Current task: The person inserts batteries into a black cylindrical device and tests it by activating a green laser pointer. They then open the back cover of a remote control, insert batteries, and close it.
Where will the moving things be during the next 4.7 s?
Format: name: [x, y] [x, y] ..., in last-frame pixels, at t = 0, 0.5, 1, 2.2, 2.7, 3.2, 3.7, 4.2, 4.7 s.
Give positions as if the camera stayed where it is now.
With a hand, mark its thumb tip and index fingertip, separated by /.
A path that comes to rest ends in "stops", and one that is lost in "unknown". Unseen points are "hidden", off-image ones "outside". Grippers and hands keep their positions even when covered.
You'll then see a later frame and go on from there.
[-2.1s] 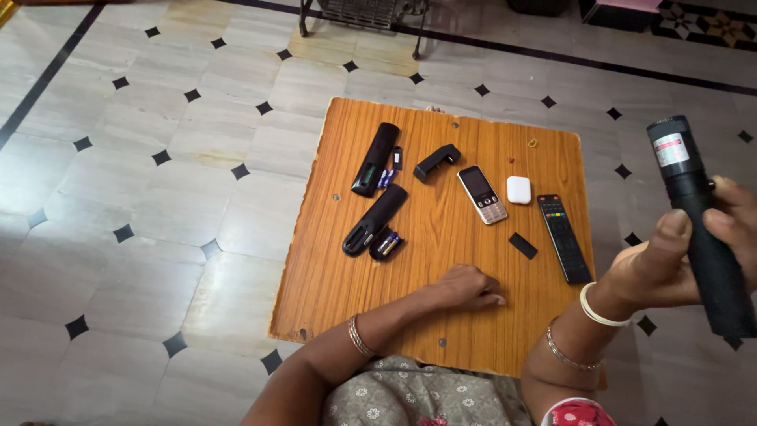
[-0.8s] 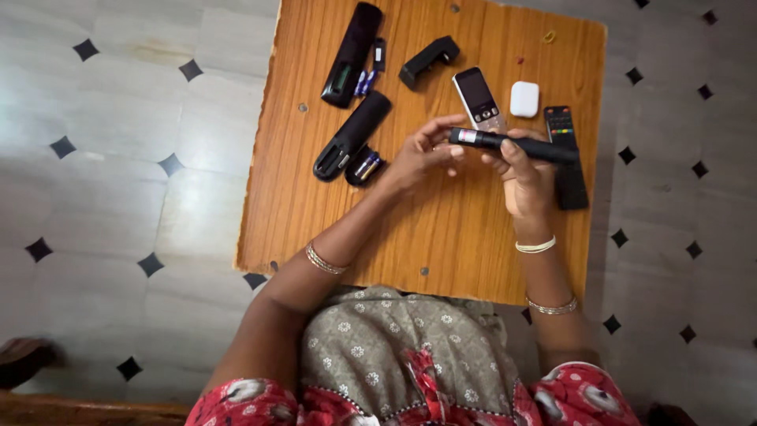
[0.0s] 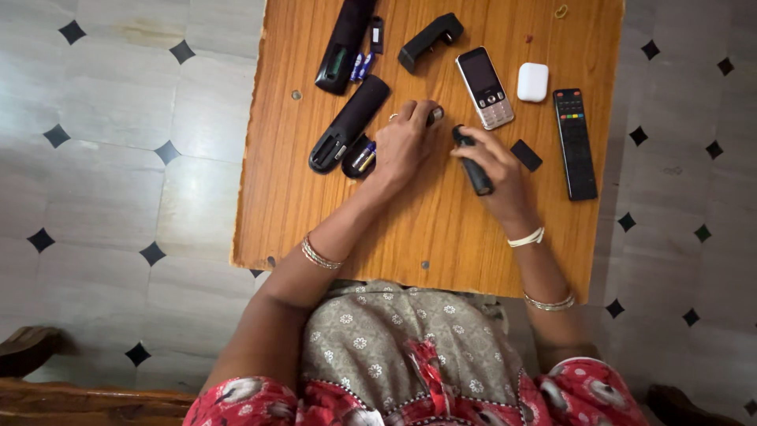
black laser pointer body: [472, 163] [445, 157] [443, 129] stops
black laser pointer head with label: [434, 116] [432, 118] [432, 116] [396, 100] stops
black remote with coloured buttons: [575, 144] [575, 144] [575, 144] [579, 135] [434, 137] [394, 108] [409, 114] [412, 115] [415, 112]
flat black remote battery cover: [526, 155] [526, 155] [526, 155] [526, 155] [526, 155] [526, 159] [505, 162] [439, 172] [468, 171]
left hand: [441, 124]/[434, 107] [436, 126]/[426, 117] [437, 133]/[427, 107] [469, 156]/[467, 146] [453, 140]/[465, 143] [380, 93]/[424, 108] [383, 96]/[439, 107] [375, 98]/[437, 100] [378, 97]/[441, 101]
right hand: [463, 162]/[457, 149] [455, 159]/[442, 142] [535, 133]/[528, 119] [592, 178]/[571, 165] [450, 183]/[443, 174] [518, 166]/[532, 139] [507, 159]/[516, 144] [438, 181]/[441, 179] [456, 173]/[462, 165]

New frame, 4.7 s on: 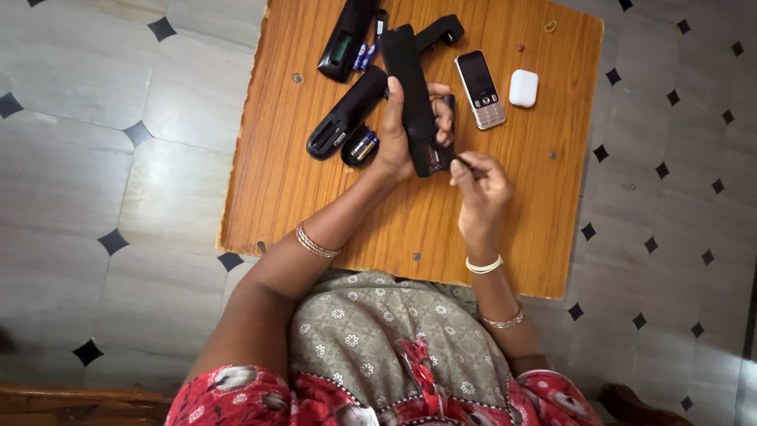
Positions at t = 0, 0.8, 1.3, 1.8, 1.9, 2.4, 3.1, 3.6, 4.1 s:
black remote with coloured buttons: [414, 101] [414, 99] [426, 110] [409, 102] [407, 100] [412, 106] [420, 112] [430, 118] [442, 121]
flat black remote battery cover: [462, 163] [456, 146] [450, 152] [443, 154] [444, 154] [443, 154] [432, 162] [432, 167] [435, 174]
left hand: [385, 80]/[445, 91] [392, 80]/[446, 88] [413, 85]/[458, 102] [393, 80]/[440, 86] [391, 79]/[438, 84] [397, 80]/[445, 89] [406, 83]/[451, 100] [423, 87]/[462, 119] [415, 92]/[470, 123]
right hand: [453, 163]/[460, 157] [459, 159]/[474, 144] [447, 150]/[452, 126] [429, 158]/[440, 136] [430, 163]/[442, 138] [448, 150]/[446, 138] [430, 186]/[432, 149] [434, 193]/[471, 111] [470, 136]/[470, 116]

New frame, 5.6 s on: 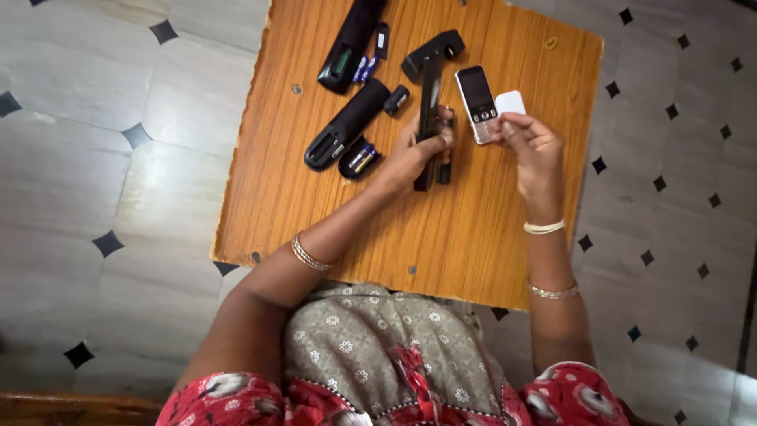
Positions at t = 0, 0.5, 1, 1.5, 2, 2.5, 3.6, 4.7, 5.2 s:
black remote with coloured buttons: [428, 124] [439, 124] [430, 125] [439, 126] [408, 113] [403, 111] [418, 107] [412, 108] [412, 109]
flat black remote battery cover: hidden [451, 204] [451, 204] [451, 204] [451, 204] [453, 208] [443, 166] [434, 164] [425, 163]
small red rubber band: [499, 121] [470, 140] [482, 138] [475, 142] [496, 155] stops
left hand: [448, 142]/[450, 116] [465, 145]/[459, 120] [453, 142]/[454, 117] [462, 149]/[464, 128] [383, 88]/[431, 101] [372, 89]/[429, 96] [383, 90]/[452, 97] [377, 89]/[441, 94] [374, 85]/[438, 92]
right hand: [504, 127]/[502, 117] [476, 146]/[470, 142] [486, 139]/[477, 142] [473, 145]/[470, 146] [461, 205]/[470, 186] [448, 213]/[451, 204] [453, 177]/[457, 166] [447, 164]/[450, 161] [435, 180]/[437, 158]

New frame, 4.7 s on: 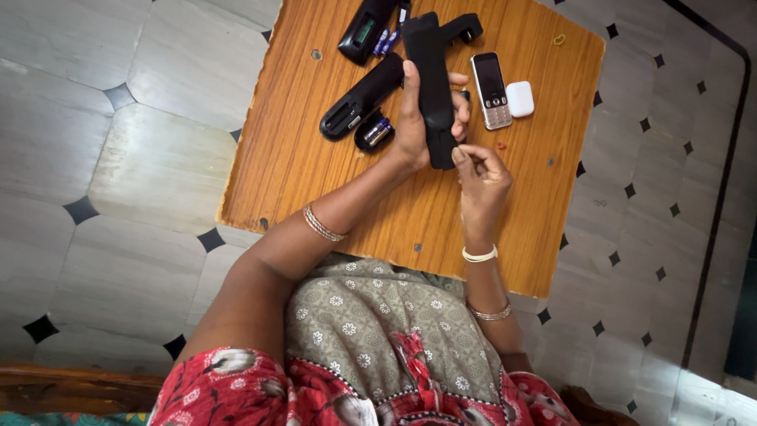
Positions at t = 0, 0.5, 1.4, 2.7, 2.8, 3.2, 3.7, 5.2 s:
black remote with coloured buttons: [433, 91] [431, 93] [442, 106] [440, 112] [438, 110] [435, 110] [428, 109] [423, 104]
flat black remote battery cover: [447, 150] [443, 147] [445, 159] [441, 161] [441, 159] [439, 156] [462, 148] [429, 151]
left hand: [402, 66]/[462, 81] [397, 61]/[457, 79] [418, 69]/[471, 104] [415, 76]/[458, 109] [413, 76]/[457, 108] [410, 74]/[454, 108] [404, 73]/[447, 104] [399, 71]/[442, 100]
right hand: [457, 153]/[459, 150] [447, 167]/[454, 144] [445, 185]/[451, 160] [434, 184]/[440, 152] [433, 182]/[441, 148] [437, 178]/[442, 154] [469, 161]/[475, 158] [436, 171]/[441, 161]

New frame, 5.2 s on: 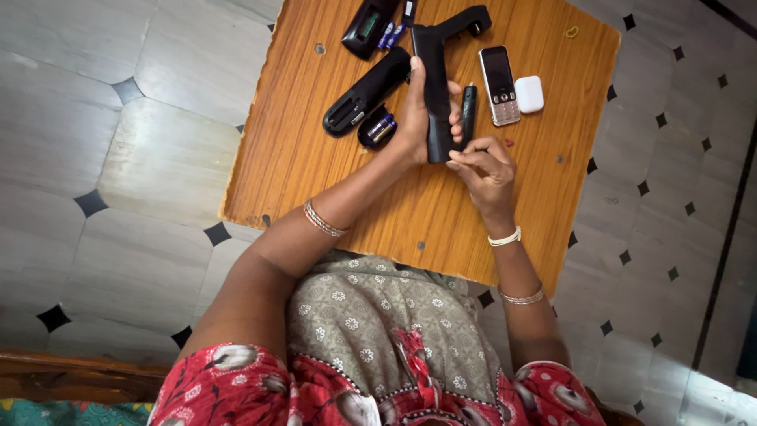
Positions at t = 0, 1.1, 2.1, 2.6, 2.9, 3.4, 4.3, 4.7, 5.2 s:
black remote with coloured buttons: [434, 95] [483, 121] [463, 131] [465, 149] [454, 138] stops
small red rubber band: [510, 143] [510, 143] [506, 156] [479, 153] [491, 150] [485, 152] stops
left hand: [410, 60]/[454, 90] [407, 74]/[401, 92] [481, 129]/[484, 112] [482, 147]/[483, 121] [475, 146]/[468, 107] [477, 156]/[471, 103] [479, 145]/[472, 100] [480, 145]/[476, 98] [479, 148]/[470, 107]
right hand: [446, 163]/[452, 153] [521, 140]/[541, 123] [497, 162]/[499, 153] [486, 154]/[477, 153] [496, 156]/[491, 141] [481, 156]/[487, 145] [478, 161]/[484, 144] [469, 157]/[462, 150] [477, 156]/[478, 150]

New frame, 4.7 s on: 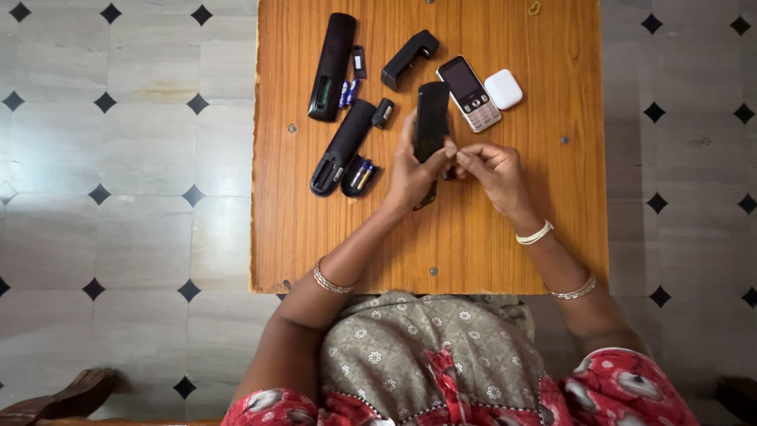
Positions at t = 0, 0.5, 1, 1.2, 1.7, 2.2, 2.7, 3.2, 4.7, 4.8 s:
black remote with coloured buttons: [429, 144] [429, 148] [434, 148] [434, 147] [429, 144] [431, 142] [433, 146] [441, 139] [464, 166] [463, 168]
small red rubber band: [457, 153] [460, 153] [461, 156] [463, 154] [460, 149] [455, 153] [460, 154] [469, 155] [499, 158] [496, 161]
left hand: [454, 148]/[432, 107] [454, 151]/[436, 116] [456, 154]/[443, 117] [455, 151]/[441, 116] [453, 149]/[434, 108] [450, 149]/[427, 109] [459, 152]/[440, 116] [457, 150]/[442, 113] [466, 162]/[481, 134] [466, 163]/[489, 130]
right hand: [459, 158]/[453, 154] [465, 156]/[466, 148] [464, 163]/[465, 158] [473, 156]/[471, 153] [472, 156]/[465, 139] [460, 157]/[457, 135] [466, 156]/[466, 159] [512, 139]/[510, 158] [496, 173]/[495, 141] [497, 175]/[498, 145]

